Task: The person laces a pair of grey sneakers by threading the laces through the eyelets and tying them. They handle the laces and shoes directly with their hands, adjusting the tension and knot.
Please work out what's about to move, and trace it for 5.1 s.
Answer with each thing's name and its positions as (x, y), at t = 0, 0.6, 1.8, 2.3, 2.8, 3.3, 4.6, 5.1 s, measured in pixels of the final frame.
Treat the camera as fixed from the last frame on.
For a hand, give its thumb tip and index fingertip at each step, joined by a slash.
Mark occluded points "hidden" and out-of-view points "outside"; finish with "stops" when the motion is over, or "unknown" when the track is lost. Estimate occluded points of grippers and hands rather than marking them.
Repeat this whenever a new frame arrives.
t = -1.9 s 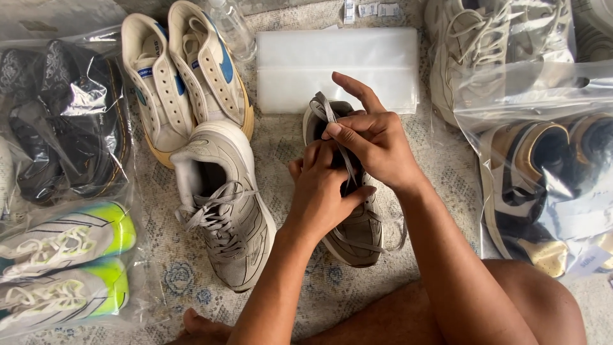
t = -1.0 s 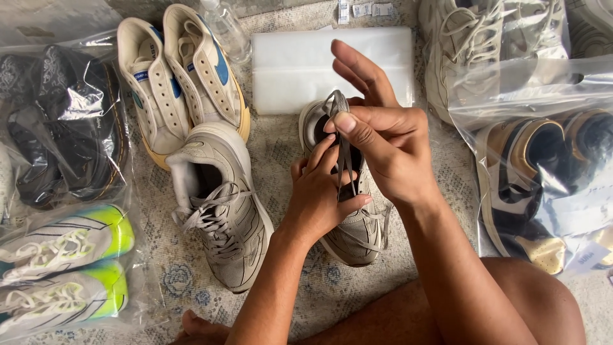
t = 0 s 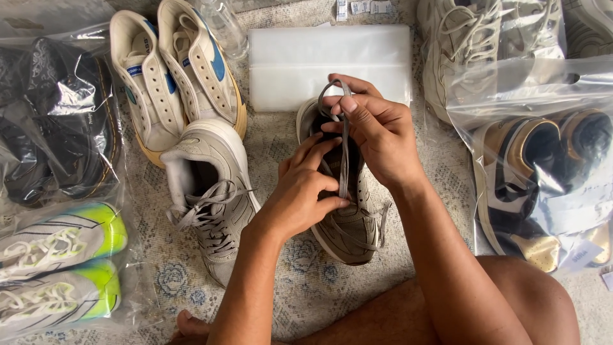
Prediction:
left hand: (346, 207)/(331, 203) (349, 188)/(346, 176) (327, 154)/(333, 144) (356, 229)/(343, 222) (354, 258)/(360, 252) (370, 215)/(355, 215) (351, 203)/(349, 203) (349, 205)/(354, 197)
right hand: (348, 104)/(331, 111) (332, 112)/(323, 127) stops

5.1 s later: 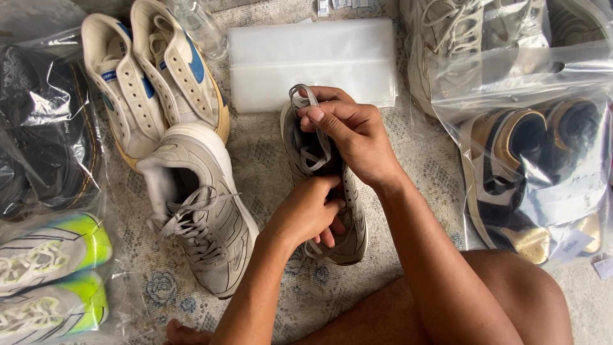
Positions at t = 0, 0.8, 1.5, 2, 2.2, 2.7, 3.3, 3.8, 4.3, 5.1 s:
grey shoelace: (324, 142) (325, 143) (325, 130) (373, 97) (372, 95) (317, 140) (318, 178) (316, 162) (318, 184) (328, 158)
left hand: (337, 205)/(343, 196) (336, 201)/(342, 186) (319, 195)/(303, 198) (317, 198)/(304, 197) (318, 196)/(307, 191) (278, 132)/(297, 126) (326, 150)/(326, 145) (295, 123)/(298, 112) (295, 126)/(300, 108) (315, 169)/(296, 157)
right hand: (312, 112)/(302, 125) (313, 112)/(303, 125) (333, 97)/(317, 108) (427, 60)/(406, 68) (422, 65)/(401, 74) (311, 95)/(295, 110) (325, 177)/(324, 192) (327, 195)/(317, 204) (327, 244)/(319, 245) (328, 140)/(324, 153)

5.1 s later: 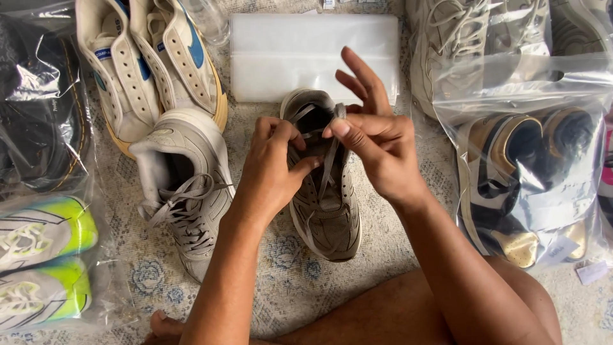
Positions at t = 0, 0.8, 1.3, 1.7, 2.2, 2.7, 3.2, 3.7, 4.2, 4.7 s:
grey shoelace: (332, 149) (336, 145) (331, 146) (330, 144) (321, 167) (319, 153) (310, 164) (326, 154) (321, 144) (315, 140)
left hand: (315, 162)/(296, 148) (319, 161)/(299, 156) (314, 165)/(303, 158) (312, 141)/(308, 134) (319, 144)/(322, 137) (309, 113)/(311, 107) (292, 103)/(292, 94) (316, 134)/(290, 99) (348, 189)/(299, 87) (341, 187)/(302, 88)
right hand: (334, 131)/(329, 144) (349, 113)/(338, 127) (339, 114)/(328, 128) (333, 112)/(324, 128) (318, 160)/(314, 169) (317, 177)/(306, 173) (315, 204)/(309, 195) (323, 175)/(319, 177) (314, 159)/(315, 164) (308, 151)/(314, 164)

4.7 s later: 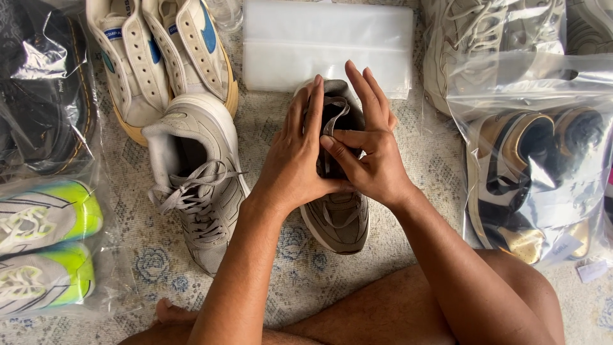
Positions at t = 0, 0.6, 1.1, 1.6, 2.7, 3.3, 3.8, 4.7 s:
left hand: (351, 182)/(319, 81) (346, 198)/(338, 207) (342, 197)/(349, 198) (341, 197)/(343, 194) (346, 199)/(340, 198) (335, 219)/(331, 222) (336, 208)/(331, 214) (327, 212)/(333, 199)

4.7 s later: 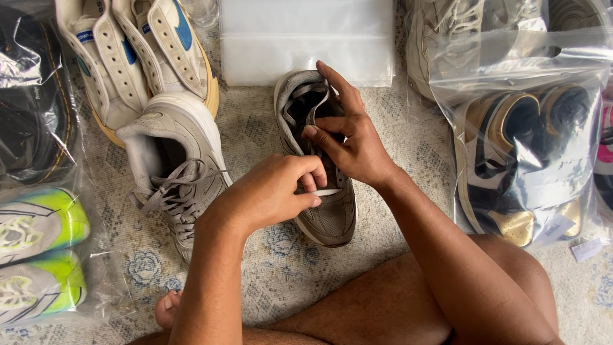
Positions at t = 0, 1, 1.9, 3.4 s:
grey shoelace: (312, 125) (313, 128) (314, 111) (289, 131)
left hand: (312, 205)/(318, 191) (316, 182)/(310, 176) (328, 191)/(324, 186) (334, 182)/(331, 170)
right hand: (306, 134)/(306, 140) (308, 133)/(303, 133) (309, 116)/(310, 125) (285, 151)/(281, 155)

